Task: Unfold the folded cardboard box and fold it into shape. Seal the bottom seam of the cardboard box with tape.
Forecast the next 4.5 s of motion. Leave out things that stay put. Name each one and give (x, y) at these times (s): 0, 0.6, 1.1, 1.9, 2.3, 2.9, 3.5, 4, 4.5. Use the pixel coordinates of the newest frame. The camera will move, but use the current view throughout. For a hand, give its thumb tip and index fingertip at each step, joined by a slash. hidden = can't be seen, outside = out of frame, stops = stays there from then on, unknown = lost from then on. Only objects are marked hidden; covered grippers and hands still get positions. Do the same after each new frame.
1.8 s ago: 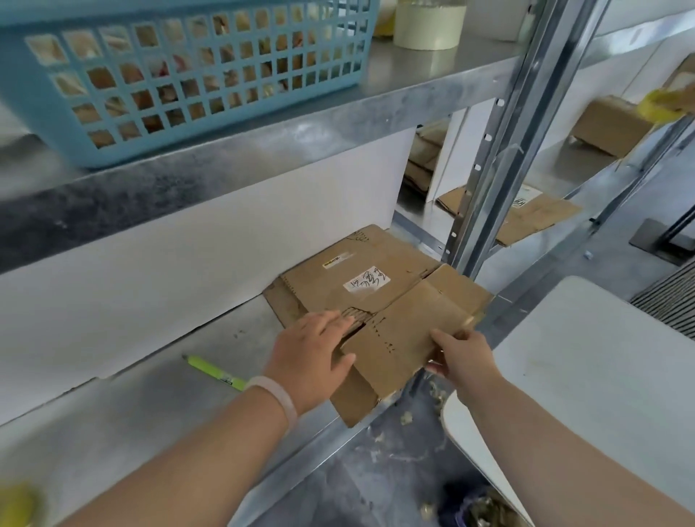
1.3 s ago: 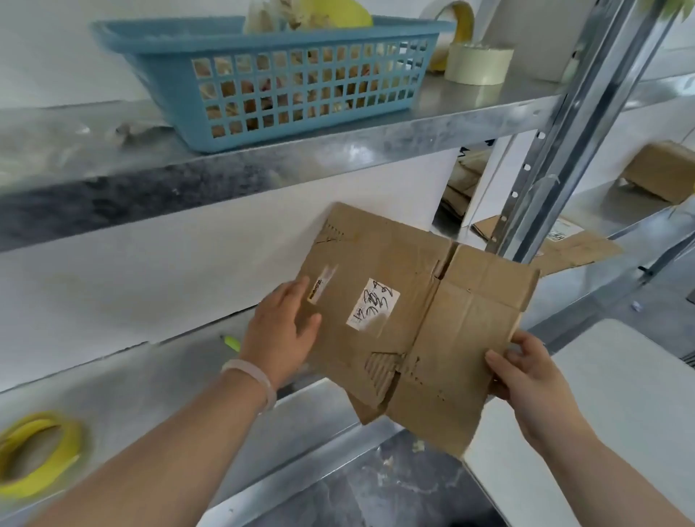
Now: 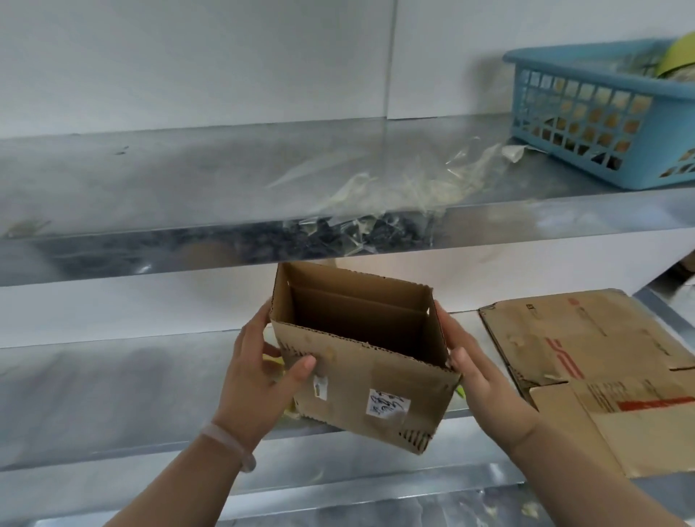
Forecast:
small cardboard box with white labels: (364, 359) (366, 355) (374, 360) (382, 356) (388, 369) (384, 368) (380, 372) (375, 377) (384, 379)
yellow roll of clear tape: (285, 398) (285, 398) (285, 398) (285, 398) (285, 398) (285, 398) (259, 384) (374, 324) (384, 331)
left hand: (313, 350)/(280, 301) (314, 358)/(312, 333) (319, 335)/(305, 281) (326, 354)/(329, 318) (340, 371)/(339, 334) (341, 365)/(343, 343) (260, 409)/(263, 403) (378, 301)/(383, 305) (404, 304)/(399, 316)
right hand: (453, 347)/(430, 306) (423, 355)/(424, 318) (421, 331)/(430, 261) (419, 380)/(423, 305) (426, 397)/(429, 329) (410, 380)/(404, 335) (406, 379)/(403, 335) (404, 380)/(403, 337) (421, 309)/(414, 315)

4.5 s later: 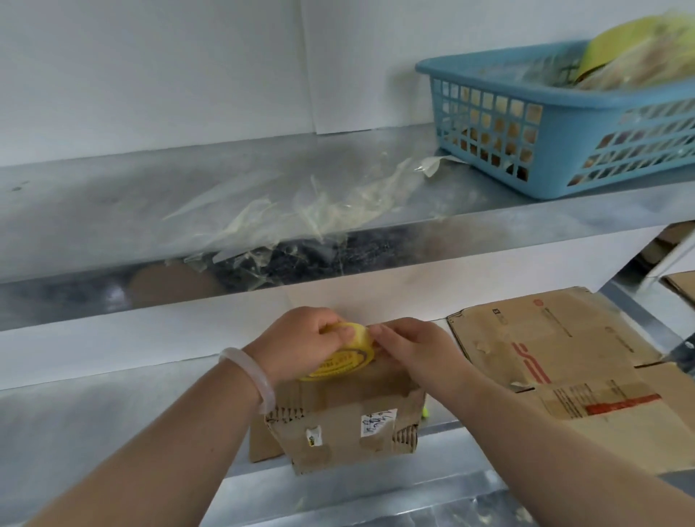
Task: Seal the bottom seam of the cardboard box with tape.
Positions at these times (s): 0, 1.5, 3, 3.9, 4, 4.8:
yellow roll of clear tape: (339, 352) (390, 339) (435, 332) (424, 335) stops
left hand: (353, 324)/(350, 336) (375, 314)/(339, 336) (396, 312)/(378, 327) (386, 319)/(380, 330) (385, 319)/(379, 330) (399, 316)/(383, 324)
right hand: (371, 328)/(366, 335) (437, 304)/(436, 310) (422, 354)/(429, 357) (404, 364)/(417, 370) (407, 368)/(416, 372) (379, 396)/(381, 311)

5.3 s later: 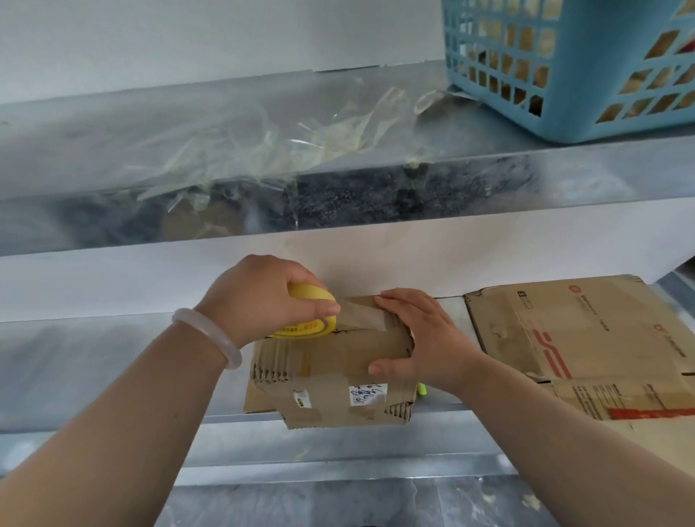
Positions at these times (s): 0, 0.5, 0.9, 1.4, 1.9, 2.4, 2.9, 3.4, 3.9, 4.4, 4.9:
small cardboard box with white labels: (339, 364) (334, 361) (329, 359) (328, 357) (323, 353) (325, 354) (327, 355) (322, 352) (323, 357) (313, 358) (332, 357)
yellow roll of clear tape: (302, 312) (252, 316) (219, 321) (201, 336) (200, 341) (215, 366) (231, 376) (233, 379) (212, 367) (229, 369) (234, 369)
left hand: (340, 305)/(328, 292) (274, 305)/(267, 294) (245, 294)/(249, 290) (227, 311)/(235, 308) (233, 318)/(232, 319) (246, 337)/(247, 339) (262, 343)/(263, 350) (264, 339)/(265, 349) (231, 355)/(241, 338) (252, 354)/(262, 337) (256, 350)/(267, 341)
right hand: (370, 369)/(375, 295) (368, 369)/(371, 297) (368, 370)/(371, 298) (364, 372)/(362, 297) (364, 369)/(351, 310) (362, 369)/(354, 299) (354, 370)/(362, 322) (287, 372)/(317, 327) (289, 374)/(317, 327) (269, 375)/(276, 322) (250, 385)/(264, 352)

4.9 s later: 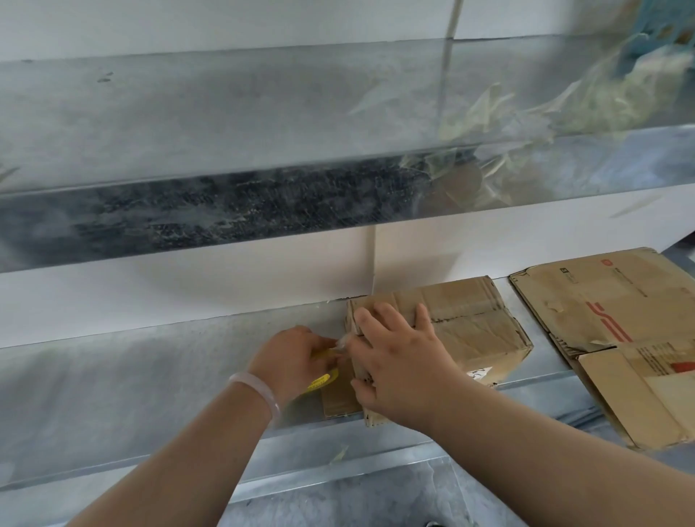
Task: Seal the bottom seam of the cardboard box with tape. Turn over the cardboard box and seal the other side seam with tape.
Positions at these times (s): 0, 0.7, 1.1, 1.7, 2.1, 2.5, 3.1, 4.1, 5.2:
yellow roll of clear tape: (318, 371) (328, 361) (363, 362) (365, 366) (373, 369) (321, 379) (286, 380) (273, 345) (298, 365)
green utility knife: hidden hidden hidden (497, 372) (523, 322) (457, 344) (336, 382) (345, 367) hidden
left hand: (345, 348)/(344, 338) (346, 361)/(346, 344) (351, 353)/(360, 356) (328, 363)/(333, 356) (345, 359)/(357, 358) (347, 350)/(348, 348) (333, 349)/(335, 343) (310, 332)/(309, 334) (312, 393)/(313, 389)
right hand: (358, 384)/(361, 348) (357, 380)/(358, 347) (508, 314)/(501, 278) (486, 339)/(481, 327) (543, 344)/(534, 318) (430, 355)/(443, 337) (350, 414)/(335, 354) (367, 409)/(347, 352) (526, 357)/(511, 341)

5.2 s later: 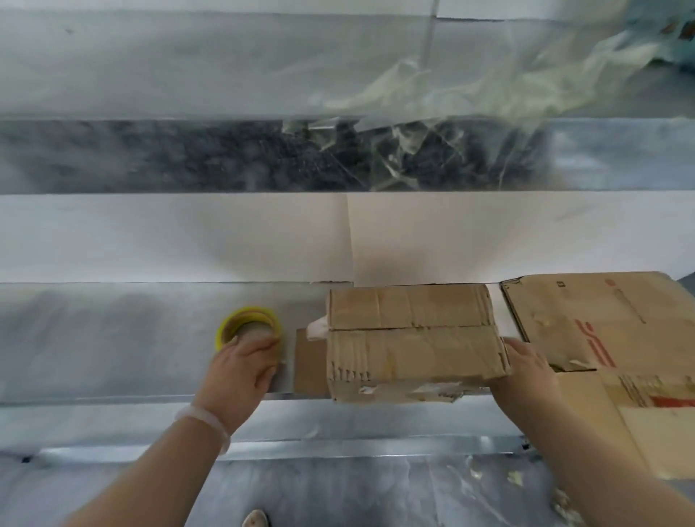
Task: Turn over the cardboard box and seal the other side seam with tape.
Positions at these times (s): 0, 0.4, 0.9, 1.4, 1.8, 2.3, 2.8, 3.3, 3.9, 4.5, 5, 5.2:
small cardboard box with white labels: (413, 342) (407, 344) (401, 343) (398, 342) (407, 343) (399, 342) (399, 344) (394, 369) (373, 305) (382, 321) stops
yellow roll of clear tape: (250, 335) (260, 340) (260, 340) (260, 340) (260, 340) (260, 340) (260, 340) (260, 340) (260, 340) (249, 338) (252, 329) (250, 320)
left hand: (272, 366)/(278, 363) (274, 356)/(278, 334) (342, 305)/(314, 291) (341, 301)/(317, 283) (370, 317)/(365, 279) (398, 338)/(357, 286) (380, 328)/(332, 279) (398, 402)/(398, 289) (367, 400)/(320, 318) (280, 368)/(270, 330) (263, 350)/(268, 327) (261, 334)/(270, 290)
right hand: (497, 365)/(486, 347) (482, 314)/(479, 297) (462, 302)/(460, 314) (460, 299)/(462, 309) (450, 309)/(451, 275) (425, 339)/(434, 298) (447, 324)/(468, 306) (466, 342)/(467, 270) (408, 381)/(384, 330) (391, 388)/(374, 320) (375, 355)/(370, 296) (343, 324)/(331, 273)

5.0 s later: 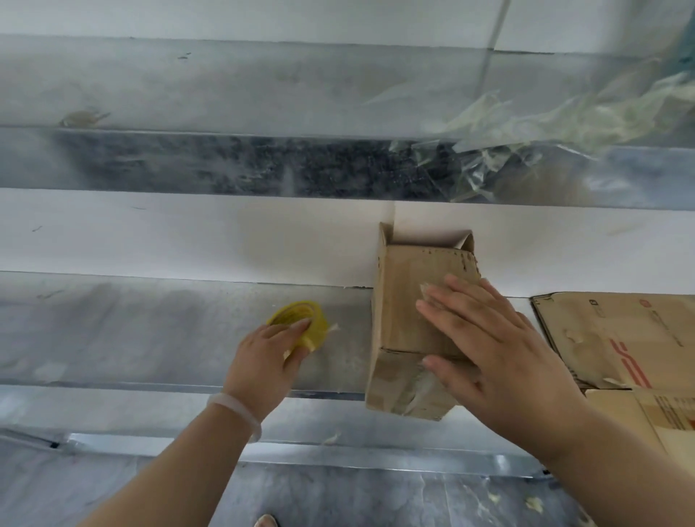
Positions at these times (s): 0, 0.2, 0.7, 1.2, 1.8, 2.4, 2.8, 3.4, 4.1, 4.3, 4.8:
yellow roll of clear tape: (299, 327) (314, 315) (372, 317) (388, 370) (377, 369) (360, 349) (365, 347) (370, 347) (367, 344) (363, 344) (353, 354)
left hand: (307, 347)/(310, 327) (320, 329)/(327, 289) (380, 327)/(381, 279) (383, 382)/(397, 301) (393, 377)/(387, 318) (394, 363)/(377, 314) (392, 358)/(380, 317) (398, 353)/(382, 316) (395, 356)/(381, 312) (393, 346)/(377, 318) (369, 357)/(367, 313)
right hand: (426, 354)/(420, 300) (404, 321)/(389, 276) (390, 297)/(391, 307) (459, 293)/(454, 300) (520, 326)/(511, 333) (526, 362)/(518, 366) (504, 357)/(498, 362) (475, 360)/(479, 352) (461, 362)/(445, 318) (408, 349)/(393, 304) (394, 350)/(386, 311)

